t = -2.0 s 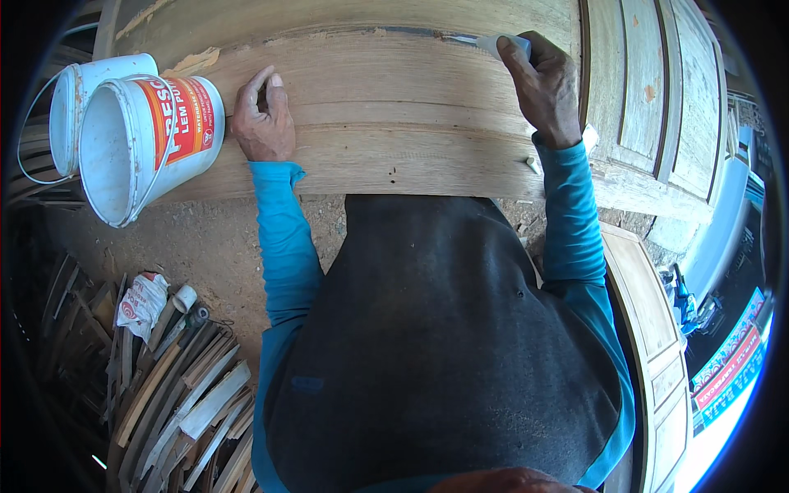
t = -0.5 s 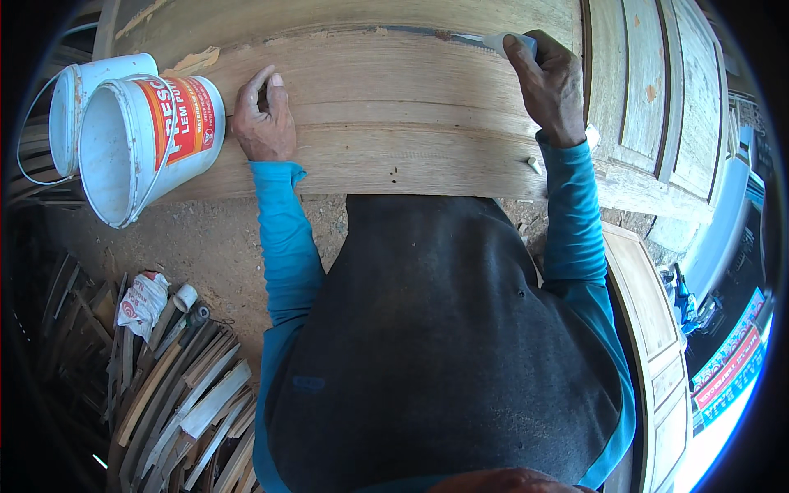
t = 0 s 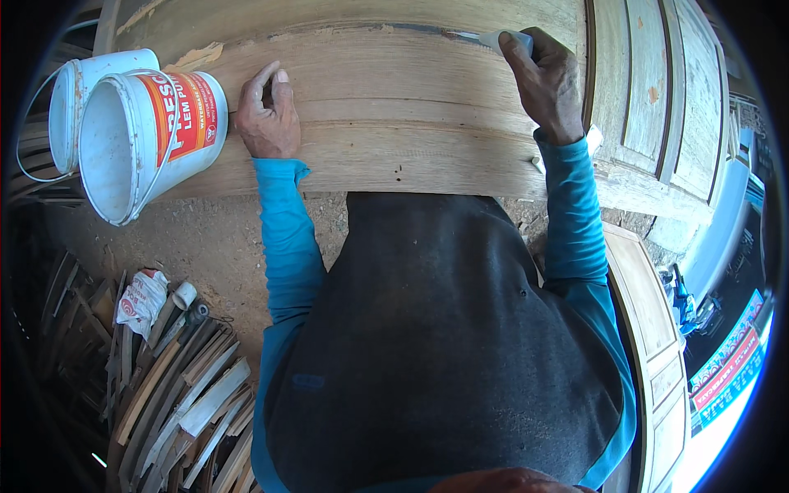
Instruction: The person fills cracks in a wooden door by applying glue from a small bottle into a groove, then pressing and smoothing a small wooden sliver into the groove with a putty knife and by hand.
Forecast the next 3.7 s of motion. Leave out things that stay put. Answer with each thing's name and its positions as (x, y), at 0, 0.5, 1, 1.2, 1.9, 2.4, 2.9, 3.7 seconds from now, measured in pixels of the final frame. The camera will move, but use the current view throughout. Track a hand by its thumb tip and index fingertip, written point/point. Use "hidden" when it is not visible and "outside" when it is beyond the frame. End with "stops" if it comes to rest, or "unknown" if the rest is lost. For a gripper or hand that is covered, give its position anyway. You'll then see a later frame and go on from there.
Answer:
small white glue bottle: (505, 43) (508, 48) (468, 46) (460, 45) (453, 42) stops
thin translucent glue nozzle tip: (465, 36) (471, 35) (423, 32) (417, 32) stops
left hand: (281, 73)/(275, 65) (297, 76)/(292, 65) (315, 85)/(314, 73) (320, 88)/(317, 75) (324, 89)/(322, 76) stops
right hand: (507, 40)/(514, 52) (509, 41)/(513, 56) (469, 41)/(468, 50) (460, 38)/(461, 47) (450, 32)/(457, 45) (452, 32)/(459, 46) (443, 31)/(454, 50) (449, 35)/(460, 55)

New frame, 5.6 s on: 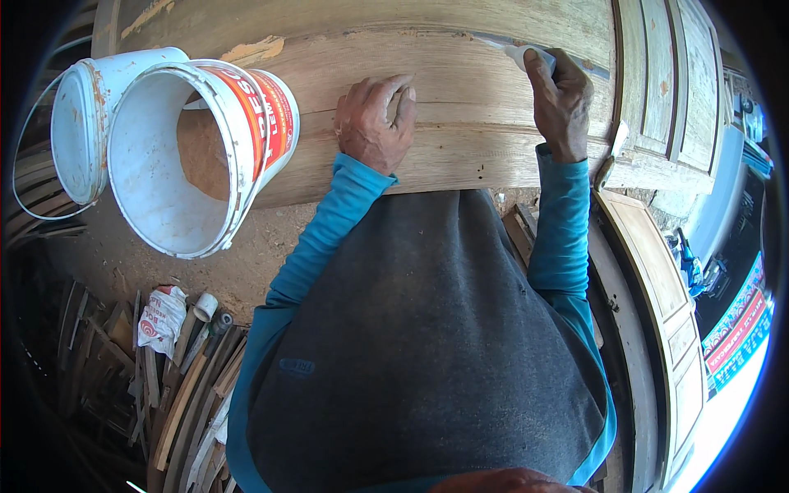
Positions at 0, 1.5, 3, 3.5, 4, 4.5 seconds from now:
small white glue bottle: (529, 59) (529, 57) (527, 55) (529, 55) (532, 58) (550, 66)
thin translucent glue nozzle tip: (491, 43) (491, 44) (490, 43) (491, 42) (494, 43) (529, 24)
right hand: (527, 50)/(526, 53) (526, 52)/(529, 59) (527, 49)/(530, 59) (528, 51)/(534, 63) (534, 53)/(533, 61) (566, 71)/(543, 59)

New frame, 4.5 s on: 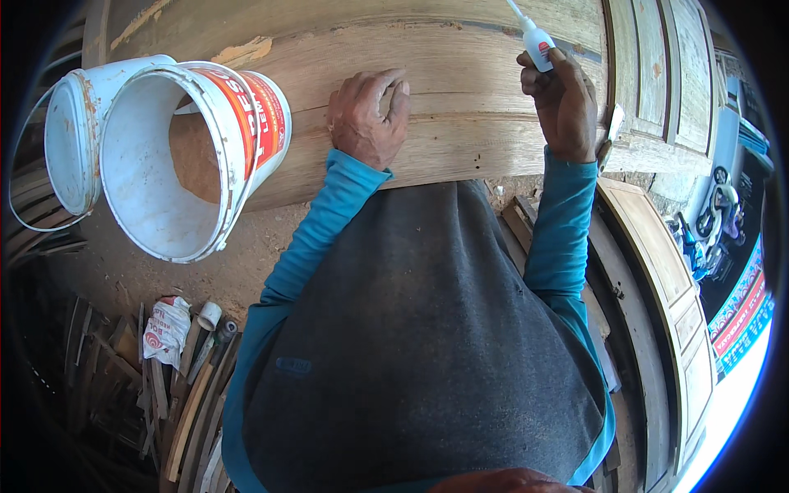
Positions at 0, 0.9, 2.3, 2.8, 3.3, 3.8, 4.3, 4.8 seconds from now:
small white glue bottle: (540, 49) (504, 144) (511, 281) (313, 233) (632, 155) hidden hidden hidden
thin translucent glue nozzle tip: (515, 9) (532, 108) (593, 257) (559, 222) (570, 204) (574, 235) hidden hidden
left hand: (403, 87)/(400, 75) (511, 149)/(505, 133) (522, 283)/(521, 269) (311, 228)/(311, 222) (467, 315)/(482, 249) (478, 219)/(465, 171) (177, 283)/(148, 202) (174, 124)/(177, 98)
right hand: (556, 53)/(532, 43) (504, 162)/(488, 148) (581, 264)/(572, 253) (558, 230)/(553, 224) (570, 216)/(561, 215) (573, 241)/(567, 238) (582, 202)/(576, 197) (488, 126)/(485, 125)

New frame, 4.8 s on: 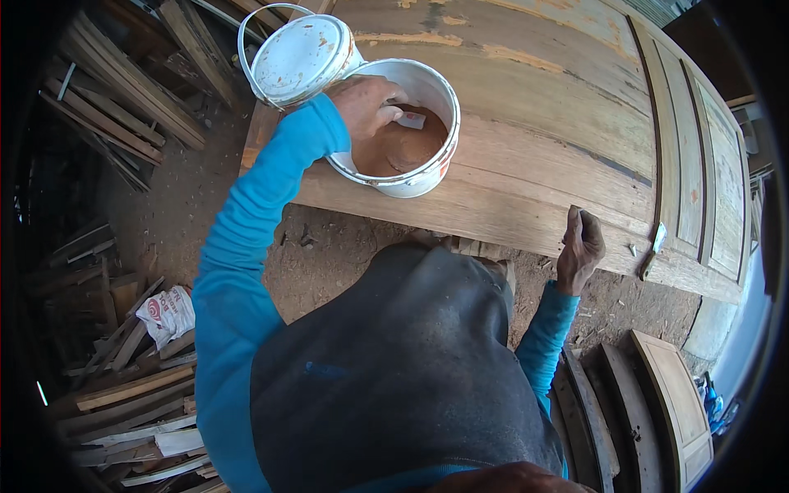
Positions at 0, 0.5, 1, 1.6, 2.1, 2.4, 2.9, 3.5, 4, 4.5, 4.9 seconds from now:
thin translucent glue nozzle tip: hidden hidden hidden (572, 158) (587, 188) (615, 220) (639, 218) (639, 237) (642, 226) (633, 235) (641, 239)
small white glue bottle: (411, 120) (404, 120) (404, 116) (479, 150) (576, 240) (600, 273) (620, 267) (609, 266) (611, 252) (608, 256) (599, 246)
small white conical bottle cap: hidden hidden hidden hidden hidden (598, 265) (620, 255) (481, 192) (496, 197) (513, 204) (513, 204)
left hand: (388, 110)/(394, 98) (378, 116)/(380, 112) (381, 109)/(372, 96) (440, 139)/(437, 125) (580, 243)/(585, 231) (610, 286)/(617, 266) (638, 267)/(631, 252) (493, 193)/(489, 186) (564, 234)/(558, 199) (618, 264)/(618, 251) (607, 254)/(604, 241)
right hand: (574, 211)/(570, 214) (572, 238)/(570, 238) (565, 232)/(564, 234) (567, 171)/(561, 172) (586, 200)/(570, 202) (614, 230)/(598, 234) (639, 230)/(623, 228) (639, 238)/(624, 235) (642, 232)/(627, 227) (634, 238)/(622, 231) (645, 245)/(632, 234)

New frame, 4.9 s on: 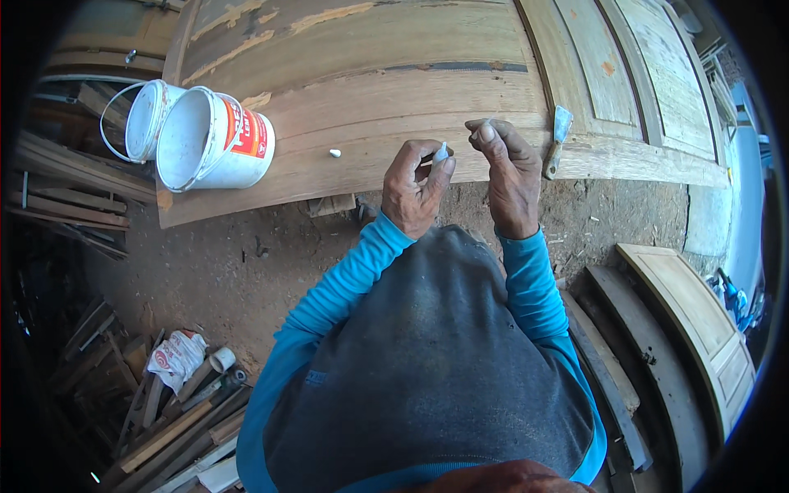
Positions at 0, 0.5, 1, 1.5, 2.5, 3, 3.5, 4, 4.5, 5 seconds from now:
thin translucent glue nozzle tip: (481, 126) (462, 133) (458, 136) (452, 139) (454, 137) (357, 117) (346, 89) (328, 98) (325, 87) (331, 91)
small white glue bottle: (440, 158) (436, 169) (436, 165) (429, 168) (432, 172) (369, 162) (366, 128) (351, 123) (347, 113) (352, 115)
left hand: (447, 162)/(440, 149) (455, 166)/(442, 156) (453, 161)/(442, 154) (447, 160)/(441, 158) (425, 168)/(438, 159) (368, 137)/(390, 132) (341, 106)/(374, 109) (331, 98)/(338, 103) (316, 84)/(340, 93) (315, 93)/(339, 84)
right hand: (485, 131)/(469, 126) (467, 133)/(452, 131) (469, 130)/(453, 128) (459, 135)/(446, 132) (438, 157)/(439, 160) (417, 152)/(417, 144) (383, 134)/(374, 132) (354, 126)/(356, 122) (354, 115)/(354, 115) (365, 113)/(360, 116)

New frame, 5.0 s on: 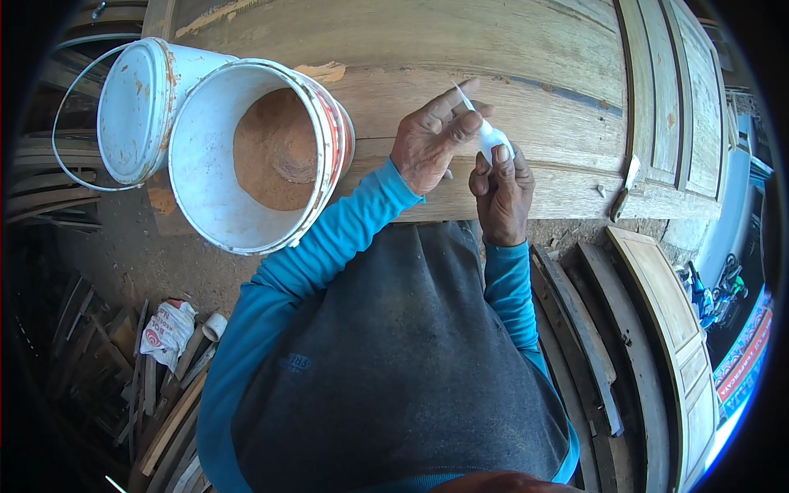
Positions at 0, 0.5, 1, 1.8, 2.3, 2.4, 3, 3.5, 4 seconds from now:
thin translucent glue nozzle tip: (465, 99) (524, 101) (522, 97) stops
small white glue bottle: (494, 144) (547, 134) (547, 128) (551, 123) stops
left hand: (473, 113)/(473, 90) (411, 198)/(408, 175) (414, 191)/(412, 172) stops
right hand: (509, 146)/(487, 135) (553, 133)/(540, 132) (550, 124)/(541, 126) (552, 117)/(546, 120) stops

